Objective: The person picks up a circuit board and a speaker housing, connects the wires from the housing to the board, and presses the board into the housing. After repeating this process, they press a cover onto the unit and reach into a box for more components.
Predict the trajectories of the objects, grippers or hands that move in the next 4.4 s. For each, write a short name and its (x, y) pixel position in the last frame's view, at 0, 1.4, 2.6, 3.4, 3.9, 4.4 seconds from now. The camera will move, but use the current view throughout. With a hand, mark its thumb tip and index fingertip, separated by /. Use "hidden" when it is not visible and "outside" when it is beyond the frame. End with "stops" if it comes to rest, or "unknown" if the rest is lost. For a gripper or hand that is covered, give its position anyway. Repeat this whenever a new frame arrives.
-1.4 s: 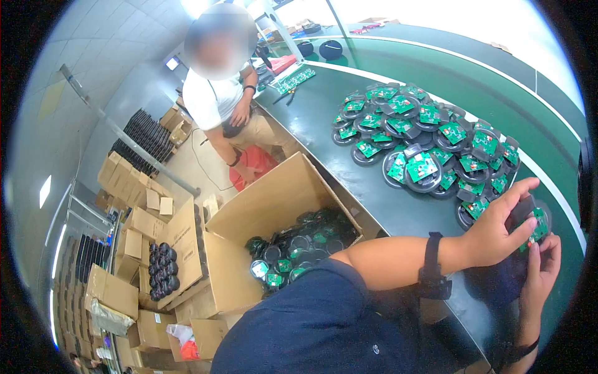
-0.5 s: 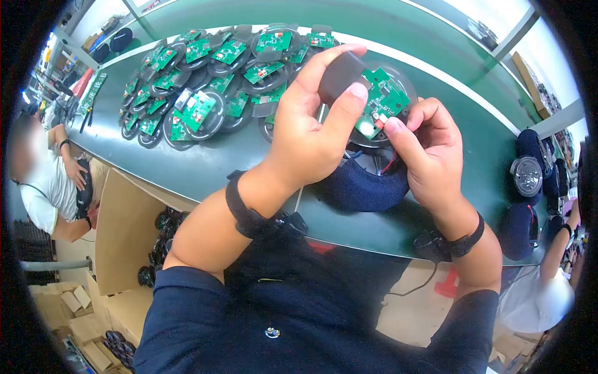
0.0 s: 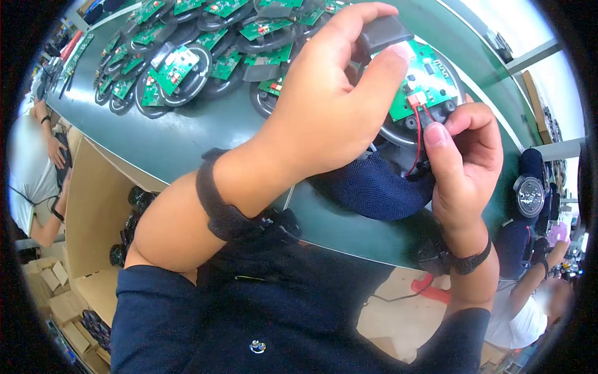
green circuit board on round plate: (419, 86) (447, 85) hidden (423, 77) (453, 79) (436, 87)
black round cover disc: hidden hidden hidden (315, 23) (287, 82) (283, 136)
left hand: (400, 58)/(393, 16) (406, 87)/(399, 27) (422, 103)/(405, 82) (250, 22)/outside (241, 66)/(265, 58) (273, 85)/(291, 95)
right hand: (424, 131)/(448, 130) (437, 119)/(449, 84) (379, 162)/(459, 58) (442, 106)/(421, 71) (509, 91)/(435, 55) (492, 107)/(450, 72)

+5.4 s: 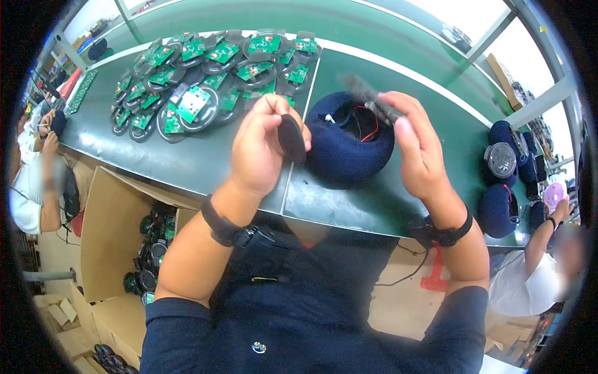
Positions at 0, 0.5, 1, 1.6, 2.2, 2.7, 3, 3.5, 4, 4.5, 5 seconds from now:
green circuit board on round plate: (372, 99) (393, 68) (417, 35) (423, 38) (430, 38) hidden hidden hidden hidden hidden hidden
navy fabric speaker housing: (349, 139) (383, 90) (408, 48) (414, 50) (419, 50) (414, 54) stops
black round cover disc: (292, 138) (350, 120) (361, 36) (355, 33) (345, 36) stops
bunch of circuit boards on round plates: hidden hidden hidden hidden hidden hidden hidden (185, 274) (187, 278) (190, 285) (158, 254)
left hand: (276, 113)/(284, 115) (326, 108)/(330, 102) (351, 29)/(349, 28) (353, 34)/(346, 35) (141, 239)/(170, 221) (162, 255)/(158, 255) (133, 223)/(131, 219) (183, 264)/(176, 250) (185, 285)/(182, 263) (185, 290)/(188, 273) (154, 260)/(151, 246)
right hand: (390, 128)/(386, 100) (382, 99)/(407, 65) (407, 46)/(425, 38) (411, 49)/(431, 41) (417, 40)/(441, 32) (328, 115)/(336, 120) (374, 85)/(368, 94) (393, 86)/(386, 91) (397, 92)/(384, 93) (372, 93)/(365, 100) (365, 93)/(361, 103)

